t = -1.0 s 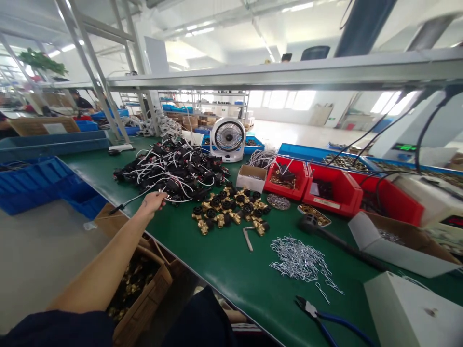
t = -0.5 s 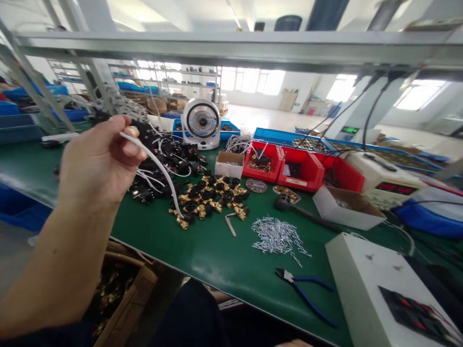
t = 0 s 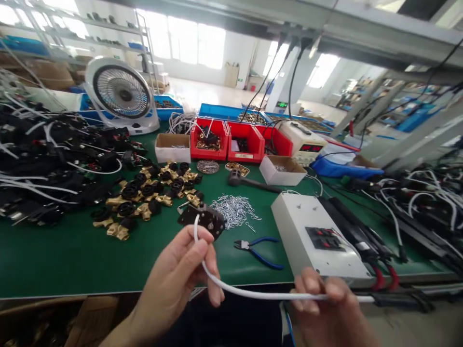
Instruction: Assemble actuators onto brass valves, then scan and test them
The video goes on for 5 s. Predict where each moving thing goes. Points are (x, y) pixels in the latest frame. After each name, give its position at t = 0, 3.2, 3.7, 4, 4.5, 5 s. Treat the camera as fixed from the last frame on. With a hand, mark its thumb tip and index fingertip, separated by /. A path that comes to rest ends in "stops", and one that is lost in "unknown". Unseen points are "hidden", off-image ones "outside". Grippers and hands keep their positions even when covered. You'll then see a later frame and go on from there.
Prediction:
black actuator with white cable: (203, 222) hidden hidden hidden (290, 293) (283, 298)
small metal spring: hidden hidden (267, 194) (286, 209) (298, 255) (284, 259)
left hand: (209, 237)/(211, 240) (250, 207)/(251, 210) (268, 192)/(265, 195) (285, 206)/(282, 210) (294, 258)/(293, 257) (270, 252)/(276, 254)

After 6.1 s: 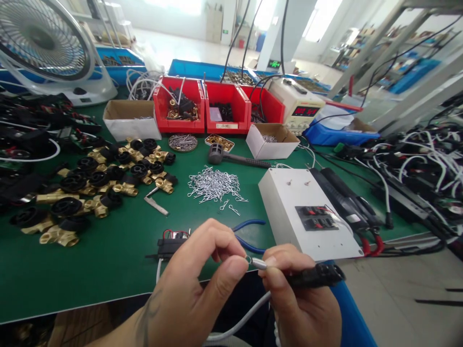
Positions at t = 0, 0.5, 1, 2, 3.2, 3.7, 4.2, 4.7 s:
small metal spring: (258, 263) (252, 266) (253, 268) (254, 271) (248, 271) (252, 270) (235, 259) (242, 260)
left hand: (234, 249)/(242, 260) (234, 254)/(241, 268) (238, 262)/(243, 269) (233, 261)/(240, 270) (223, 259)/(230, 275) (214, 253)/(223, 265) (234, 255)/(244, 258) (237, 252)/(248, 268)
right hand: (266, 261)/(265, 273) (263, 267)/(264, 273) (264, 266)/(258, 274) (265, 264)/(261, 276) (259, 267)/(259, 274) (262, 267)/(262, 272) (254, 262)/(249, 259) (255, 262)/(252, 262)

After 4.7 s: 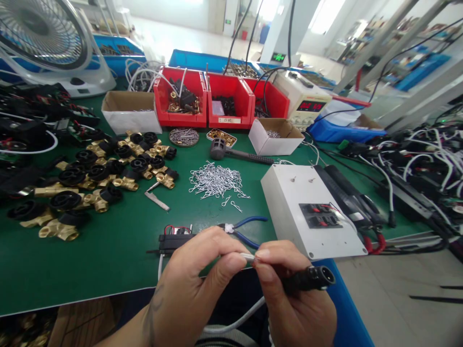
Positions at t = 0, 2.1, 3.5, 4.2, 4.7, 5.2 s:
black actuator with white cable: (174, 241) (189, 255) (176, 243) (181, 245) hidden hidden
small metal spring: (247, 257) (259, 270) (258, 268) (257, 261) (357, 285) outside
right hand: (259, 260)/(258, 260) (260, 278)/(257, 268) (283, 263)/(286, 280) (271, 266)/(272, 252) (368, 291)/(348, 275) outside

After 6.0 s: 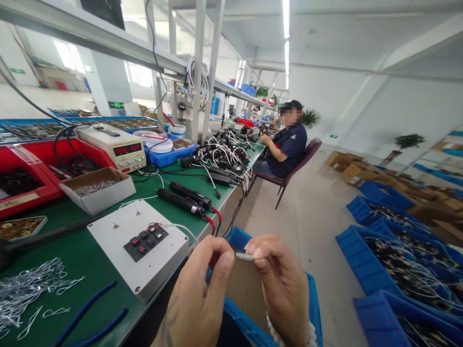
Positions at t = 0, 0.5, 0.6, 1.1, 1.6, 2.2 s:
small metal spring: (245, 256) (232, 242) (226, 239) (238, 253) (233, 252) (230, 242)
left hand: (226, 251)/(229, 264) (221, 240)/(221, 250) (219, 238)/(219, 248) (228, 249)/(227, 259) (219, 250)/(219, 261) (211, 242)/(215, 256)
right hand: (255, 251)/(253, 262) (282, 239)/(278, 244) (286, 237)/(281, 239) (245, 252)/(245, 258) (252, 250)/(249, 258) (248, 239)/(247, 245)

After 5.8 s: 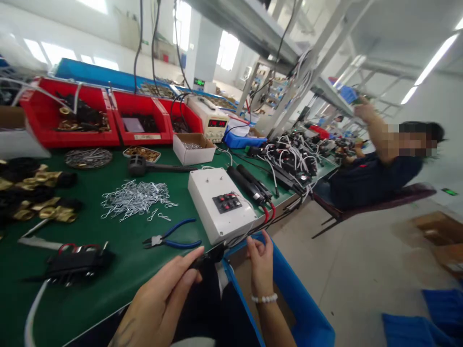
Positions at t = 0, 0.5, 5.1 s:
black actuator with white cable: (78, 264) (76, 261) (57, 270)
left hand: (193, 270)/(205, 250) (193, 267)/(202, 256) outside
right hand: (249, 233)/(256, 229) (218, 252)/(219, 255) (89, 294)/(90, 287)

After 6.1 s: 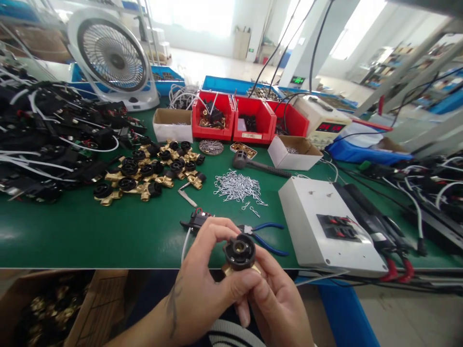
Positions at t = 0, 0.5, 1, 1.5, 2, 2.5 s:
black actuator with white cable: (200, 223) (200, 223) (200, 223) (207, 224) (211, 217) (225, 227)
brass valve with black cap: (240, 257) (243, 254) (245, 266) (234, 256) (226, 267) (232, 269)
left hand: (256, 267)/(242, 246) (247, 257)/(255, 237) (238, 250)/(248, 245) (217, 227)/(208, 207) (205, 205)/(215, 192) (219, 231)/(228, 200)
right hand: (255, 277)/(237, 244) (245, 282)/(255, 245) (257, 284)/(246, 251) (254, 249)/(227, 252) (226, 285)/(225, 247) (239, 273)/(227, 248)

